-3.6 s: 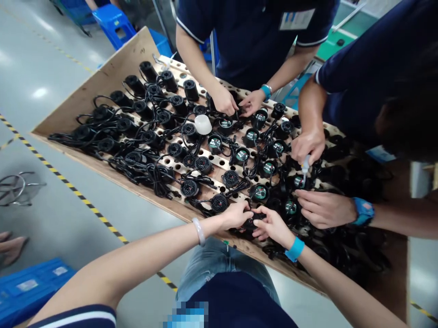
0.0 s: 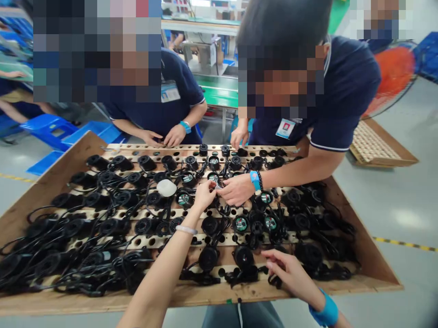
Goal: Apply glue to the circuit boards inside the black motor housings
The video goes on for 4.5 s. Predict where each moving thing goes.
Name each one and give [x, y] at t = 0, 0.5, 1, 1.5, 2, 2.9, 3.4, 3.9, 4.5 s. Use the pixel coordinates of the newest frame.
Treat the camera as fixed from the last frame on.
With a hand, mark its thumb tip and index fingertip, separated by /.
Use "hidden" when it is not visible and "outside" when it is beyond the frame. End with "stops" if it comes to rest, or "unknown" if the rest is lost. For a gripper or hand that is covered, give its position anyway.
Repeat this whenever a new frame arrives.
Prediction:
small white glue bottle: [214, 184] [216, 189] [268, 238] [260, 212] [259, 204] [249, 205] [244, 207] stops
left hand: [215, 189]/[217, 186] [218, 187]/[217, 189] [247, 245]/[243, 228] [232, 229]/[238, 221] [242, 235]/[241, 217] [241, 233]/[239, 218] [238, 235]/[234, 217] [240, 237]/[234, 232] [227, 245]/[229, 248]
right hand: [267, 261]/[260, 256] [266, 255]/[258, 252] [268, 230]/[264, 232] [263, 203]/[257, 207] [255, 198]/[252, 199] [237, 207]/[237, 204] [233, 209]/[233, 208] [231, 209]/[232, 209] [229, 210]/[231, 210]

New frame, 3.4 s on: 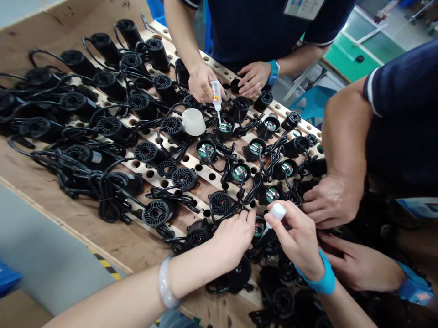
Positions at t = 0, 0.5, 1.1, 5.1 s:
small white glue bottle: [276, 213] [274, 212] [271, 212] [305, 243]
left hand: [246, 240]/[253, 215] [246, 241]/[242, 229] [228, 244]/[228, 247] [166, 299]/[176, 291]
right hand: [268, 214]/[269, 211] [265, 212]/[266, 212] [261, 211]/[263, 211] [314, 234]/[304, 228]

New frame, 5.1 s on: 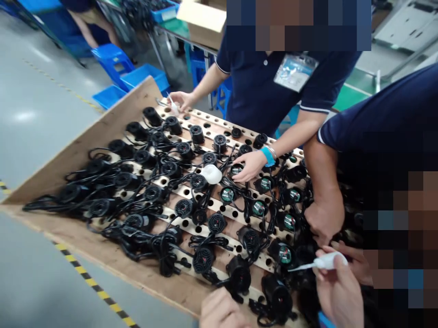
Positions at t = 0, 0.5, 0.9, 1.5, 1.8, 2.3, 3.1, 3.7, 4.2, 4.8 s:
small white glue bottle: [328, 261] [241, 210] [216, 202] stops
round black housing cap: hidden hidden hidden hidden hidden hidden hidden [375, 319] [341, 273] [331, 273]
left hand: outside/[248, 324] [182, 211]/[187, 205] [131, 229]/[138, 222] [139, 184]/[138, 172] [133, 183]/[124, 164] [192, 228]/[203, 223] outside [280, 273]/[283, 267] [293, 280]/[294, 276] [290, 268]/[289, 248]
right hand: [333, 254]/[324, 249] [237, 220]/[231, 205] [212, 209]/[208, 207] [222, 211]/[212, 195] [246, 223]/[242, 204] [254, 298]/[248, 280] outside/[293, 327] [382, 313]/[354, 301] [351, 270]/[327, 255] [334, 272]/[316, 258]

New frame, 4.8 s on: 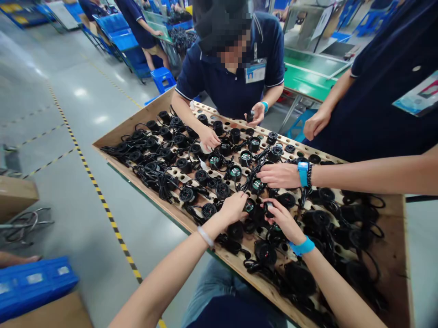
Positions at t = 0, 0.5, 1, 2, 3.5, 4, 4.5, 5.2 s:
round black housing cap: [268, 210] [260, 206] [253, 207] [251, 205] [249, 206] stops
left hand: [246, 214]/[249, 200] [240, 211]/[240, 209] [240, 211]/[241, 215] unknown
right hand: [267, 206]/[262, 202] [259, 214]/[253, 200] [256, 215]/[248, 201] [255, 214]/[246, 198] [253, 213]/[242, 201] [253, 212]/[243, 202] [252, 211]/[242, 203] [258, 208]/[248, 202]

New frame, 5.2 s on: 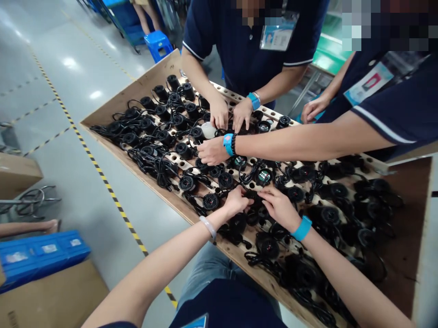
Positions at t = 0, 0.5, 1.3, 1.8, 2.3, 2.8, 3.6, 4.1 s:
left hand: [253, 201]/[248, 194] [255, 195]/[252, 193] [253, 193]/[252, 193] [253, 194]/[253, 193] [253, 194]/[252, 194] [253, 193]/[254, 192] [253, 193]/[254, 192] [251, 189]/[255, 193]
right hand: [263, 202]/[253, 194] [262, 205]/[257, 203] [258, 200]/[260, 196] [253, 198]/[254, 196] [253, 190]/[255, 194] [255, 192]/[257, 193] [254, 198]/[258, 196] [250, 202]/[258, 197]

